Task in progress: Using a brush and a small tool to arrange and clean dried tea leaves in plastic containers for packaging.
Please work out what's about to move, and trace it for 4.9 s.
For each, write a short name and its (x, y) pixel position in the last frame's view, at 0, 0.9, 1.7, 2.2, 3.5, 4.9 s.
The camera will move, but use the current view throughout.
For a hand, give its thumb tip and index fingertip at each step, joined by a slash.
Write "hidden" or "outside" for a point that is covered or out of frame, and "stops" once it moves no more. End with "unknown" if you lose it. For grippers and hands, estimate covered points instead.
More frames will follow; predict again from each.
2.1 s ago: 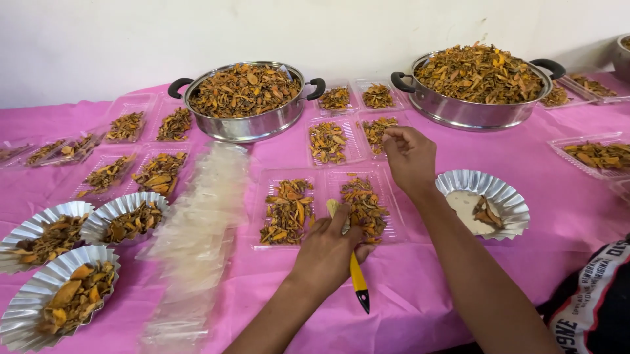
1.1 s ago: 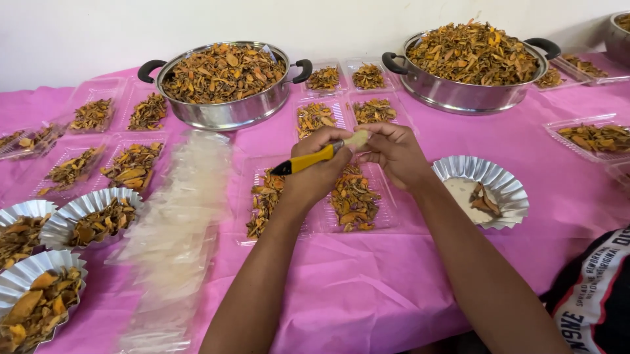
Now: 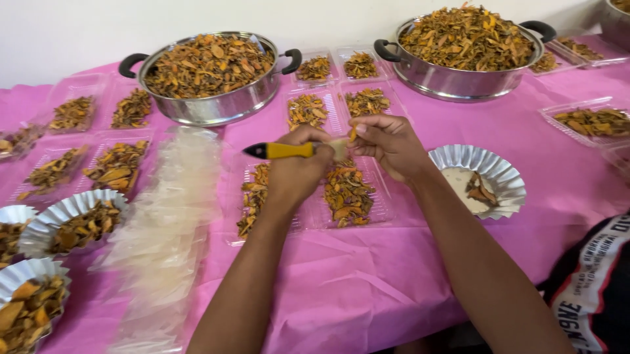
yellow-handled brush: (298, 150) (303, 154) (312, 152) stops

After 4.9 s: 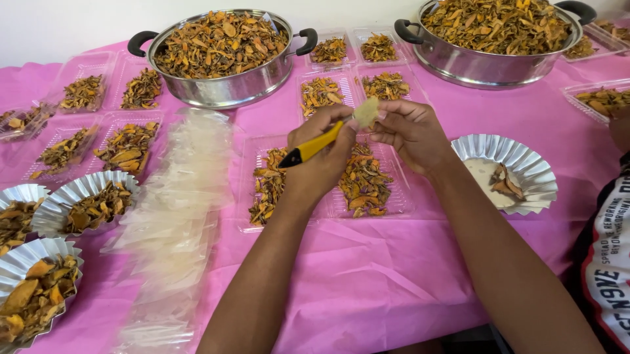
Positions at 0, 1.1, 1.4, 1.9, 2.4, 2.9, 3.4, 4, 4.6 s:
yellow-handled brush: (327, 139) (328, 141) (332, 142) (329, 141) (327, 139) (325, 139) (332, 143) (337, 147) (338, 144)
left hand: (350, 125)/(355, 118) (351, 129)/(353, 123) (351, 134)/(353, 131) (352, 133)/(354, 128) (352, 132)/(354, 128) (347, 124)/(348, 116) (354, 138)/(356, 132) (359, 149)/(360, 149) (360, 131)/(360, 125)
right hand: (381, 115)/(373, 105) (376, 113)/(369, 105) (380, 110)/(374, 104) (378, 114)/(369, 106) (374, 119)/(364, 108) (370, 122)/(358, 116) (375, 122)/(364, 108) (381, 110)/(373, 103) (374, 121)/(365, 114)

